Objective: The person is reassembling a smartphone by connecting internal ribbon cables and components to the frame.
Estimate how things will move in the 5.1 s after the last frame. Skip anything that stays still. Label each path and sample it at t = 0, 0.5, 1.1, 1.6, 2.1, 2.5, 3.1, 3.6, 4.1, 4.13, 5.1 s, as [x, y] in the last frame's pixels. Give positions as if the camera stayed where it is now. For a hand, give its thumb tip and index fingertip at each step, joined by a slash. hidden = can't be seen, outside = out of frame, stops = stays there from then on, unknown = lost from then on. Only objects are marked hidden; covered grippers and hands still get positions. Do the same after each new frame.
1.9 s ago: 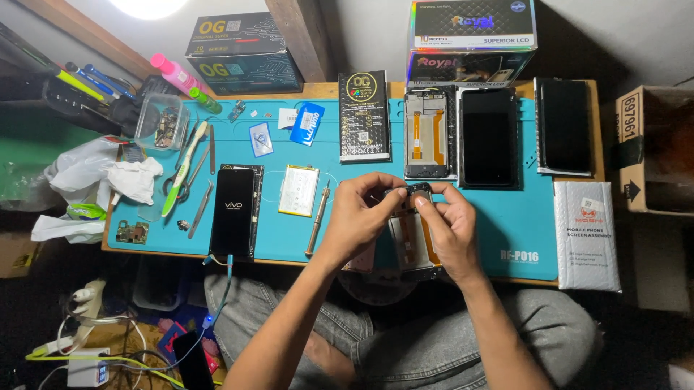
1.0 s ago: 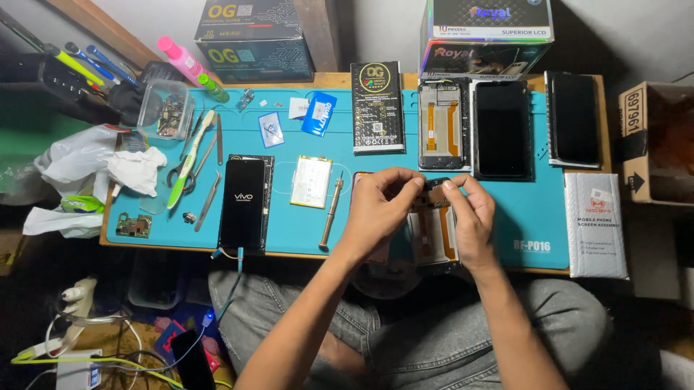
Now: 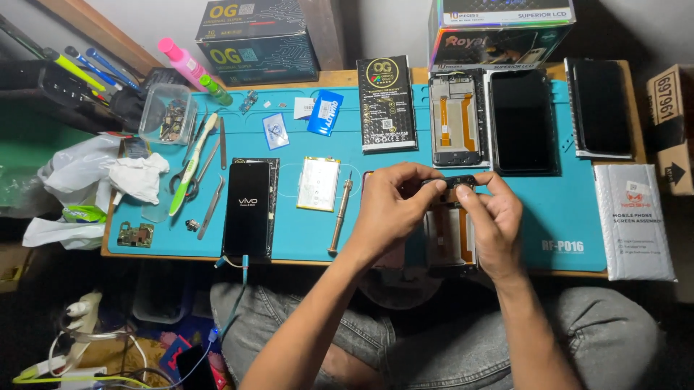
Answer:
metal precision screwdriver: [340, 214] [336, 211] [330, 206] [350, 221] [343, 230] [361, 255] [348, 256] [389, 202] [403, 197] [404, 197] [399, 203]
left hand: [441, 186]/[442, 177] [384, 183]/[386, 176] [323, 221]/[323, 205] [339, 234]/[340, 225] [336, 241]/[338, 230] [355, 261]/[356, 251] [340, 264]/[342, 253] [386, 210]/[393, 203] [404, 202]/[410, 194] [404, 202]/[411, 194] [397, 205]/[404, 196]
right hand: [459, 186]/[455, 185] [454, 178]/[452, 178] [439, 174]/[437, 172] [438, 174]/[436, 172] [438, 174]/[435, 172] [438, 174]/[436, 171] [439, 174]/[436, 170] [436, 177]/[439, 159] [437, 182]/[431, 179] [435, 182]/[430, 178] [439, 178]/[432, 175]

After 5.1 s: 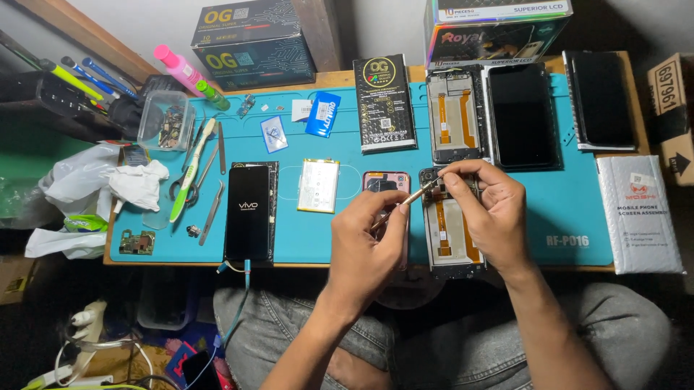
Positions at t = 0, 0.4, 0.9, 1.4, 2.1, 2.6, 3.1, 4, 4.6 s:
open smartphone frame with orange ribbon cables: [452, 222] [452, 222] [458, 213] [470, 208] [472, 210] [469, 211] [456, 219] [434, 232] [434, 232]
metal precision screwdriver: [404, 204] [402, 205] [403, 200] [420, 197] [446, 183] [445, 185] [433, 186] [405, 206] [411, 204]
left hand: [402, 206]/[409, 197] [401, 206]/[408, 199] [403, 201]/[409, 193] [417, 199]/[427, 192] [448, 196]/[436, 211] [449, 191]/[432, 212] [427, 196]/[425, 198] [405, 205]/[416, 209] [410, 205]/[423, 203]
right hand: [444, 177]/[436, 175] [442, 177]/[437, 174] [466, 172]/[450, 169] [482, 175]/[467, 177] [477, 189]/[471, 176] [474, 187]/[470, 176] [471, 179]/[462, 165] [425, 196]/[424, 191] [433, 191]/[428, 190]

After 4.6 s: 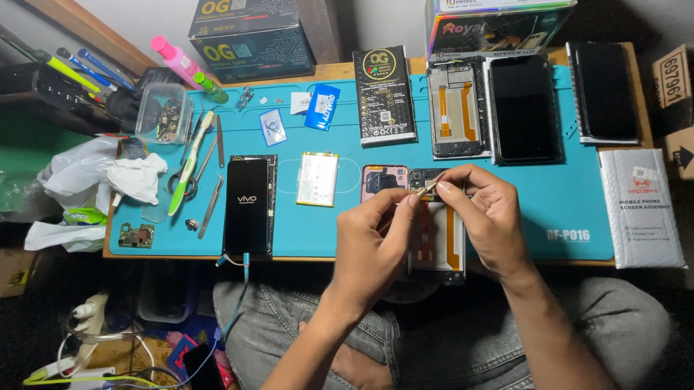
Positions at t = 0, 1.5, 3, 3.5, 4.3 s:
open smartphone frame with orange ribbon cables: [437, 226] [441, 222] [443, 227] [442, 229] [448, 215]
right hand: [437, 186]/[432, 184] [444, 183]/[439, 176] [450, 181]/[441, 180] [449, 184]/[440, 184] [450, 184]/[439, 157]

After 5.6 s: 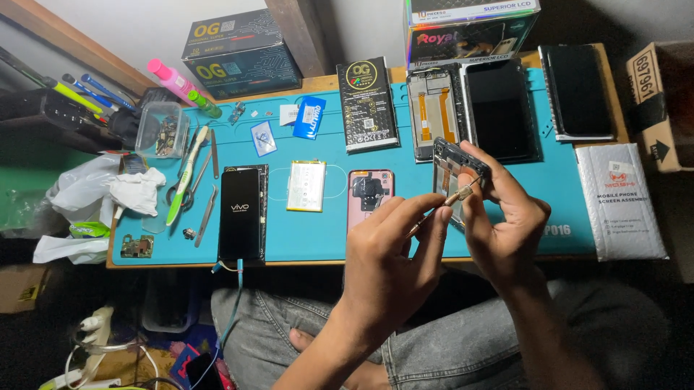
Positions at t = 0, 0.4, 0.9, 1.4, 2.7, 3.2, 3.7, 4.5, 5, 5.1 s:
open smartphone frame with orange ribbon cables: [459, 184] [460, 183] [461, 182] [462, 181] [436, 221] [431, 218] [425, 229] [429, 220] stops
metal precision screwdriver: [442, 206] [450, 200] [455, 200] [458, 198] [376, 202] [381, 202] [385, 180] [397, 203] stops
left hand: [444, 217]/[445, 203] [447, 214]/[446, 198] [448, 214]/[450, 201] [455, 207]/[445, 223] [378, 205]/[387, 197] [382, 206]/[392, 202] [417, 187]/[408, 173] [402, 204]/[408, 198] stops
right hand: [459, 184]/[470, 148] [466, 180]/[471, 146] [473, 186]/[474, 147] [472, 187]/[477, 146] [446, 174]/[433, 165] [432, 185]/[423, 159] [420, 205]/[407, 190] [411, 195]/[413, 194] stops

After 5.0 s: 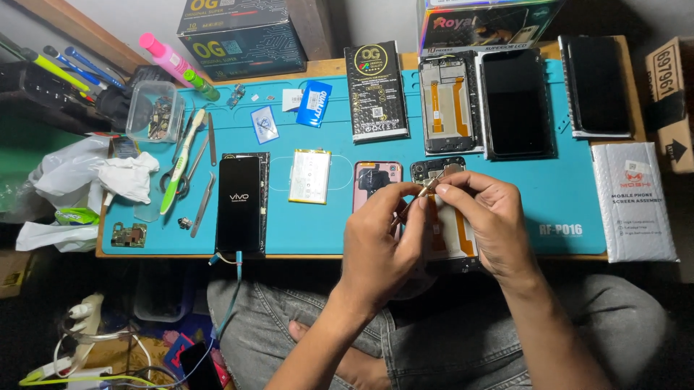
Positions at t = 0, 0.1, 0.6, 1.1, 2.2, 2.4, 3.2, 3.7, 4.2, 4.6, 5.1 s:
open smartphone frame with orange ribbon cables: [446, 214] [445, 215] [451, 213] [454, 212] [459, 194] [461, 193] [461, 194] [460, 199] [443, 195] [445, 197] [459, 203]
metal precision screwdriver: [415, 199] [415, 200] [415, 203] [415, 207] [411, 196] [424, 184] [431, 178] [431, 180] [388, 200] [385, 200] [395, 204]
left hand: [423, 198]/[427, 189] [423, 199]/[427, 190] [422, 203]/[428, 196] [420, 208]/[426, 201] [419, 193]/[424, 180] [423, 188]/[417, 172] [424, 186]/[415, 207] [423, 190]/[420, 194] [381, 197]/[401, 204] [382, 202]/[397, 202] [393, 207]/[406, 203]
right hand: [431, 189]/[430, 191] [432, 189]/[430, 189] [443, 183]/[438, 180] [446, 183]/[439, 178] [458, 181]/[461, 147] [461, 182]/[462, 150] [464, 192]/[468, 147] [465, 190]/[471, 140] [454, 176]/[469, 137] [462, 172]/[465, 137] [448, 176]/[467, 147]

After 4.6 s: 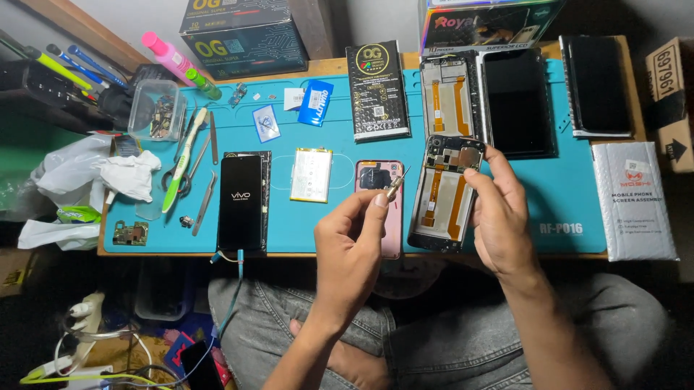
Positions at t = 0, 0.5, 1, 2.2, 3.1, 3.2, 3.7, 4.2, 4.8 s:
open smartphone frame with orange ribbon cables: [446, 194] [460, 199] [441, 194] stops
metal precision screwdriver: [387, 196] [397, 200] [401, 212] [412, 206] [418, 201] [420, 202] [412, 207] [410, 214] [409, 215]
left hand: [383, 198]/[399, 198] [395, 204]/[407, 200] [413, 211]/[416, 198] [419, 211]/[423, 195] [417, 210]/[424, 194] [417, 208]/[428, 194] [416, 209]/[425, 193] [416, 214]/[422, 204] [417, 216]/[422, 204]
right hand: [463, 168]/[466, 133] [449, 173]/[468, 144] [433, 196]/[428, 181] [427, 198]/[427, 195] [428, 199]/[427, 190] [431, 198]/[427, 190] [429, 201]/[426, 191] [441, 187]/[435, 174] [447, 183]/[439, 173]

